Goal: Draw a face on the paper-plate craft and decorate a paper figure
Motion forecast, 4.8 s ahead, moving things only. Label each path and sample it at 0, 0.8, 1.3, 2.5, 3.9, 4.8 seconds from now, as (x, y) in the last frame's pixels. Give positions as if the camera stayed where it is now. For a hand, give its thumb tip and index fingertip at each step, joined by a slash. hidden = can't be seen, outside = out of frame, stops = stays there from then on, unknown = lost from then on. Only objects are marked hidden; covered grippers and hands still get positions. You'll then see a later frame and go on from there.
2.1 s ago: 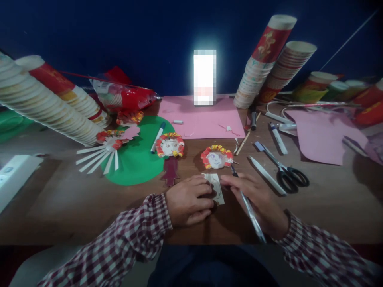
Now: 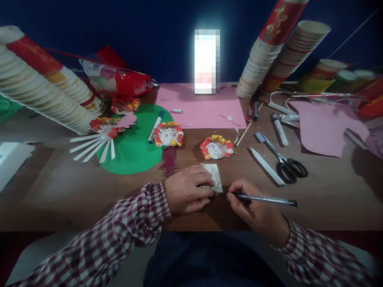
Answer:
black ballpoint pen: (259, 198) (257, 198) (257, 196) (252, 218) (245, 220) (245, 218)
right hand: (230, 194)/(231, 195) (230, 195)/(231, 196) (230, 194)/(231, 195) (237, 201)/(227, 192) (237, 202)/(221, 198) (237, 203)/(221, 198)

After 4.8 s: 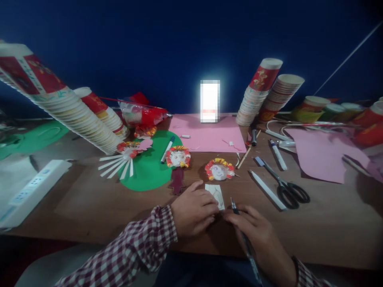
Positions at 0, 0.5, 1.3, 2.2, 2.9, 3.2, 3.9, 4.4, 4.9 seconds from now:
black ballpoint pen: (246, 239) (245, 241) (253, 196) (234, 180) stops
left hand: (214, 220)/(218, 215) (217, 212)/(218, 214) (220, 215)/(221, 210) (218, 210)/(216, 210) (220, 211)/(217, 210) (220, 211)/(216, 211) (220, 209)/(216, 211) stops
right hand: (239, 224)/(224, 218) (238, 225)/(223, 217) (228, 195)/(221, 190) (213, 184)/(214, 188) (213, 186)/(213, 189) (212, 185)/(213, 189) (213, 183)/(214, 184) (213, 182)/(214, 184) (213, 185)/(215, 188)

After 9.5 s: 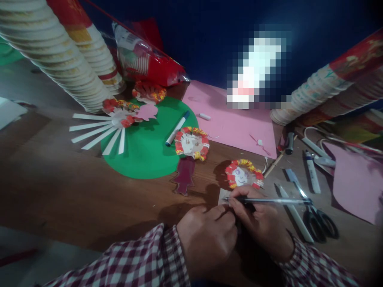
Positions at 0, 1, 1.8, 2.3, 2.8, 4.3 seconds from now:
black ballpoint pen: (267, 201) (279, 204) (278, 261) (263, 253) (257, 247) (256, 246)
small white paper with figure drawing: (225, 200) (229, 202) (235, 212) (233, 207) (233, 206) (233, 213)
left hand: (236, 231)/(232, 230) (237, 231)/(232, 229) (229, 232)/(227, 229) (228, 230)/(231, 223) (225, 231)/(231, 226) (230, 224)/(228, 215)
right hand: (233, 198)/(232, 202) (240, 198)/(237, 194) (259, 231)/(245, 220) (248, 228)/(239, 219) (244, 227)/(235, 216) (245, 225)/(235, 217)

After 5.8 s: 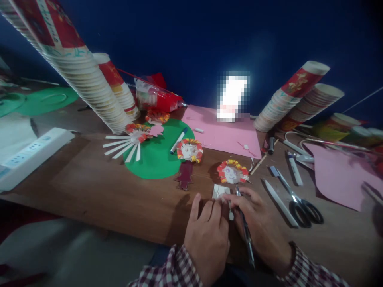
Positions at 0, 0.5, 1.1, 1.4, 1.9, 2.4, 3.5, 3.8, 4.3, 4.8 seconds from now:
black ballpoint pen: (245, 225) (245, 226) (245, 177) (242, 180) (242, 180) (241, 181) (238, 182) (239, 182) (240, 180) (249, 185)
left hand: (228, 226)/(229, 202) (230, 221)/(229, 202) (239, 235)/(228, 203) stops
right hand: (236, 209)/(226, 198) (241, 208)/(227, 198) (225, 182)/(223, 183) (221, 186)/(221, 189) (221, 186)/(221, 188) (219, 186)/(220, 189) (217, 189)/(219, 192) (218, 189)/(219, 192) (219, 187)/(220, 190) (227, 189)/(228, 193)

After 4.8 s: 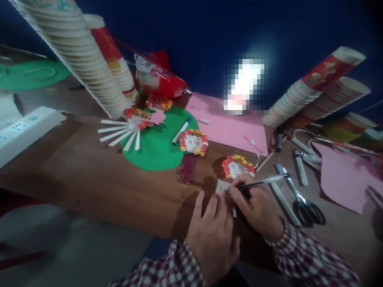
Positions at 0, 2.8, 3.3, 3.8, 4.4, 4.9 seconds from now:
black ballpoint pen: (258, 183) (270, 244) (292, 263) (268, 243) (258, 227) (258, 226)
small white paper with figure drawing: (224, 191) (224, 207) (226, 208) (223, 205) stops
left hand: (241, 236)/(234, 199) (227, 190)/(229, 194) (227, 189)/(230, 196) (226, 189)/(225, 194) stops
right hand: (233, 186)/(233, 190) (238, 224)/(237, 214) (263, 239)/(254, 220) (233, 219)/(231, 210) (231, 212)/(227, 205) (229, 211)/(226, 205)

